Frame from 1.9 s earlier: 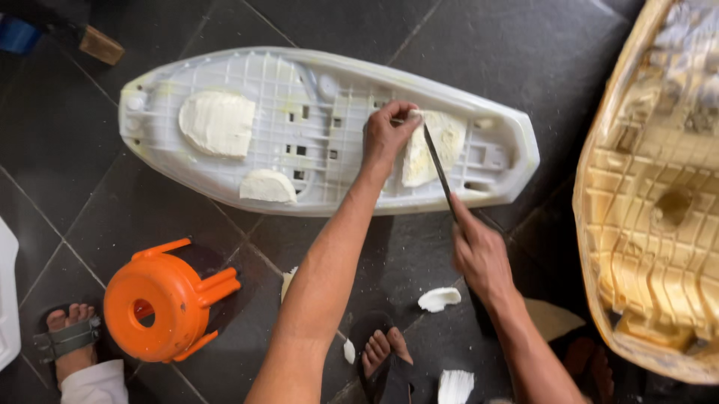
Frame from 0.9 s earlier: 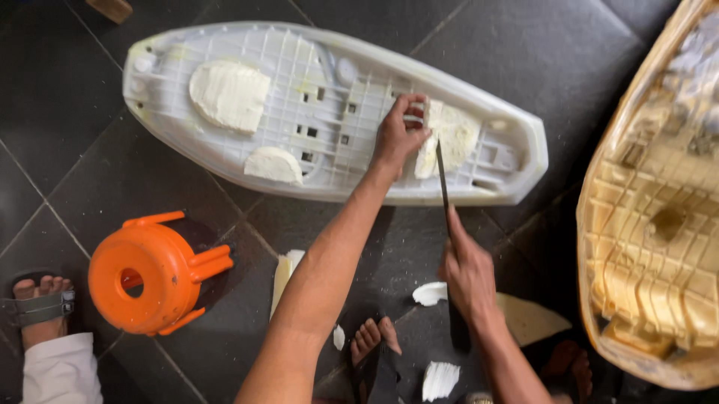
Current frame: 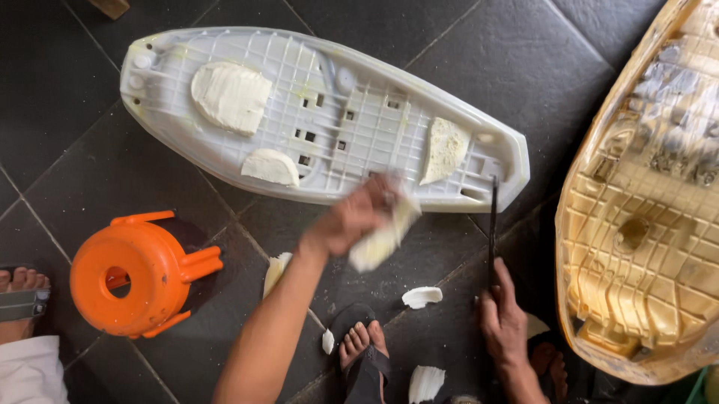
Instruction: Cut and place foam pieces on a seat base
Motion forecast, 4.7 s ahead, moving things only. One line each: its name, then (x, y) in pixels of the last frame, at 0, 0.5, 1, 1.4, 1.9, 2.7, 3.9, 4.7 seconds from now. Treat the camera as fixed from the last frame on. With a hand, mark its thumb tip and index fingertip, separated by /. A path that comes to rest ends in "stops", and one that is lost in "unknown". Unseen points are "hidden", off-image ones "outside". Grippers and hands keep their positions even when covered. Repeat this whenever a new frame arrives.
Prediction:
white plastic seat base: (328, 118) (319, 127) (325, 138) (340, 161) stops
long black-handled knife: (492, 247) (460, 329) stops
short rectangular foam strip: (384, 233) (370, 307) (347, 293) (349, 295) (386, 261) (362, 249) (374, 257) (360, 237)
left hand: (389, 222)/(401, 187) (375, 304)/(391, 264) (345, 290)/(351, 238) (331, 295)/(311, 247) (288, 260)/(280, 233) (327, 256)/(323, 223) (350, 246)/(356, 247) (406, 207)/(407, 169)
right hand: (488, 297)/(500, 262) (427, 203)/(415, 186) (430, 226)/(427, 193) (369, 285)/(378, 252) (367, 273)/(376, 244) (344, 260)/(349, 237) (360, 266)/(370, 264) (402, 219)/(406, 200)

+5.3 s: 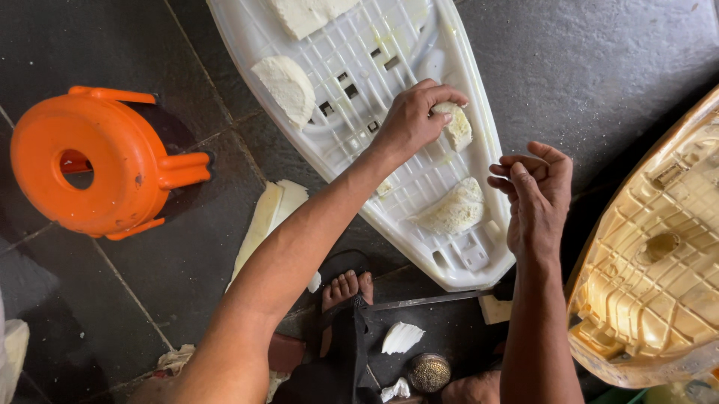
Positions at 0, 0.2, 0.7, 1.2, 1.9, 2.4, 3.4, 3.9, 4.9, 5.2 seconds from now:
white plastic seat base: (376, 81) (376, 81) (376, 81) (376, 81) (376, 81) (376, 81) (376, 81) (376, 81) (359, 60) (361, 91)
long black-handled knife: (458, 296) (458, 296) (458, 296) (458, 296) (458, 296) (458, 296) (458, 296) (458, 296) (502, 217) (411, 268)
small yellowish foam chunk: (455, 125) (457, 127) (457, 122) (466, 129) (431, 128) stops
tiny square foam piece: hidden hidden hidden (438, 111) (353, 180) (397, 153) (363, 129) (361, 118) (355, 96) (355, 96)
left hand: (449, 115)/(466, 101) (451, 119)/(466, 106) (450, 123)/(463, 111) (452, 119)/(453, 114) (354, 187)/(348, 156) (332, 171)/(324, 134) (347, 171)/(359, 146) (396, 171)/(384, 125) (294, 155)/(290, 134) (370, 194)/(352, 143)
right hand: (517, 164)/(532, 144) (510, 163)/(526, 140) (472, 181)/(482, 116) (465, 173)/(467, 108) (449, 173)/(490, 123) (397, 156)/(417, 110) (389, 115)/(382, 64) (496, 272)/(506, 252) (481, 275)/(478, 236) (399, 245)/(414, 194)

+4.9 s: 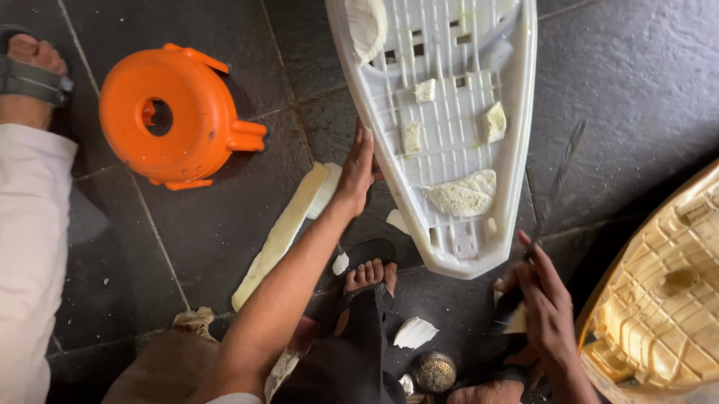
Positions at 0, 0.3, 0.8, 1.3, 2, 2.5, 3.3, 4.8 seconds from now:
white plastic seat base: (440, 58) (449, 73) stops
long black-handled knife: (541, 222) (449, 257) (550, 310) (571, 258) (601, 272) (527, 304) (603, 252) (442, 204)
long foam strip: (281, 236) (281, 236) (277, 232) (318, 220) (260, 155) (299, 237) (314, 269) (322, 258)
large triangular foam piece: (513, 312) (513, 312) (513, 312) (513, 312) (513, 312) (525, 298) (533, 256) (398, 206)
left hand: (366, 133)/(357, 117) (426, 180)/(420, 131) (307, 211)/(287, 173) (312, 207)/(312, 168) (274, 165)/(251, 93) (330, 230)/(343, 193) (384, 284)/(389, 255) (406, 199)/(396, 183)
right hand: (524, 267)/(523, 232) (453, 226)/(469, 185) (582, 274)/(588, 238) (544, 276)/(555, 259) (585, 290)/(586, 272) (526, 306)/(539, 293) (554, 277)/(561, 252) (440, 265)/(450, 216)

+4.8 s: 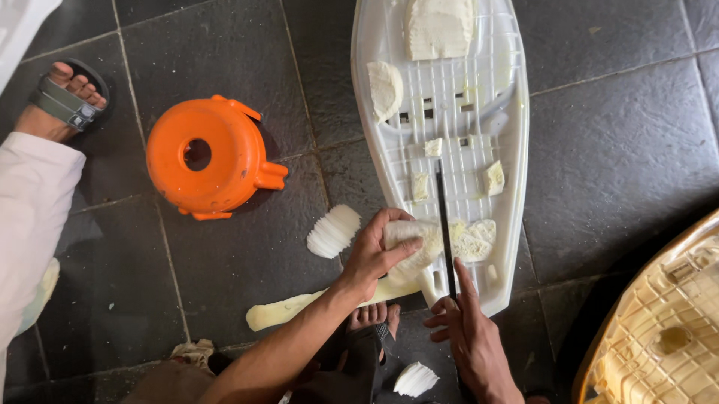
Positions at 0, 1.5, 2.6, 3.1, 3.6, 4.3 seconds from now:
long black-handled knife: (448, 249) (421, 271) (532, 194) (489, 117) (510, 157) (456, 191)
large triangular foam piece: (412, 247) (387, 250) (379, 204) (423, 201) (432, 205) (410, 186)
small triangular foam piece: hidden (424, 230) (497, 157) (469, 137) (469, 138) (456, 143)
left hand: (420, 241)/(410, 227) (406, 232)/(403, 225) (400, 193)/(383, 144) (443, 196)/(464, 143) (457, 196)/(467, 153) (397, 180)/(387, 151)
right hand: (448, 304)/(457, 259) (428, 328)/(434, 291) (502, 160)/(508, 156) (475, 140)/(481, 138) (499, 146)/(489, 130) (432, 204)/(432, 194)

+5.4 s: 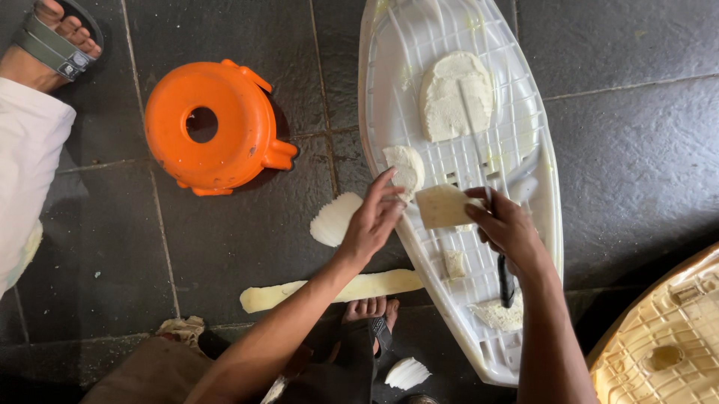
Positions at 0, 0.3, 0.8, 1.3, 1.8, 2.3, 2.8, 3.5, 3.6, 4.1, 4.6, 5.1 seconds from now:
white plastic seat base: (472, 185) (472, 185) (472, 185) (472, 185) (472, 185) (472, 185) (472, 185) (475, 186) (477, 188) (527, 148) (541, 150) (542, 145)
long black-handled knife: (484, 180) (500, 179) (509, 188) (435, 177) (476, 173) (459, 156) (458, 156) (471, 345) (481, 336) (649, 255) (576, 325) (536, 294)
large triangular foam piece: (445, 206) (441, 195) (454, 205) (437, 226) (458, 208) (443, 195) (446, 189) (454, 178) (455, 180) (519, 164) (554, 171) (554, 171)
left hand: (399, 205)/(389, 168) (425, 207)/(418, 175) (381, 195)/(393, 173) (420, 215)/(416, 166) (391, 205)/(377, 179) (394, 215)/(416, 200) (425, 222)/(452, 209) (460, 224)/(484, 192) (460, 227)/(483, 193) (527, 222)/(537, 189) (589, 221)/(575, 189) (580, 203)/(592, 200)
right hand: (466, 207)/(464, 198) (469, 188)/(480, 163) (475, 197)/(477, 186) (450, 204)/(443, 179) (482, 207)/(484, 196) (459, 184)/(465, 179) (470, 190)/(475, 174) (455, 334)/(444, 329) (459, 330)/(443, 322) (613, 261)/(618, 264) (555, 297)/(544, 289) (536, 319)/(515, 283)

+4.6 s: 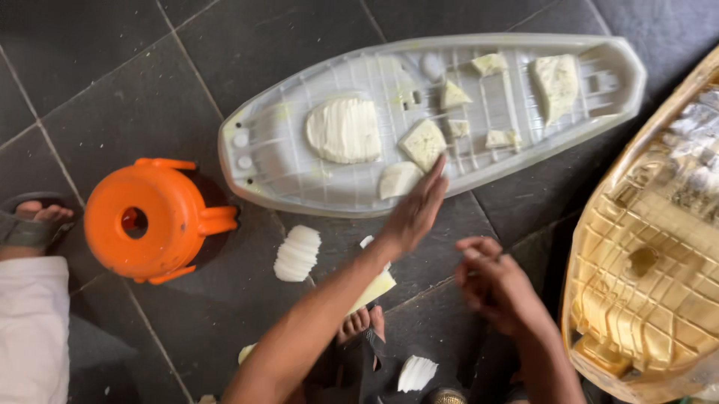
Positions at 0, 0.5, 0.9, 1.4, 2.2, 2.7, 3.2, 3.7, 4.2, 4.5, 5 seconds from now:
long black-handled knife: (494, 269) (445, 256) (489, 184) (457, 195) (456, 195) (450, 205) (442, 187) (448, 218) (449, 180) (446, 186) (441, 221)
left hand: (445, 178)/(445, 152) (436, 165)/(453, 157) (451, 155)/(449, 119) (432, 157)/(432, 122) (435, 151)/(434, 119) stops
right hand: (467, 252)/(460, 248) (447, 279)/(428, 253) (481, 244)/(491, 204) (463, 236)/(460, 206) (456, 244)/(462, 213) (441, 258)/(452, 222) (432, 232)/(443, 198) (442, 272)/(452, 233) (441, 227)/(452, 192) (438, 231)/(449, 195) (440, 268)/(446, 235)

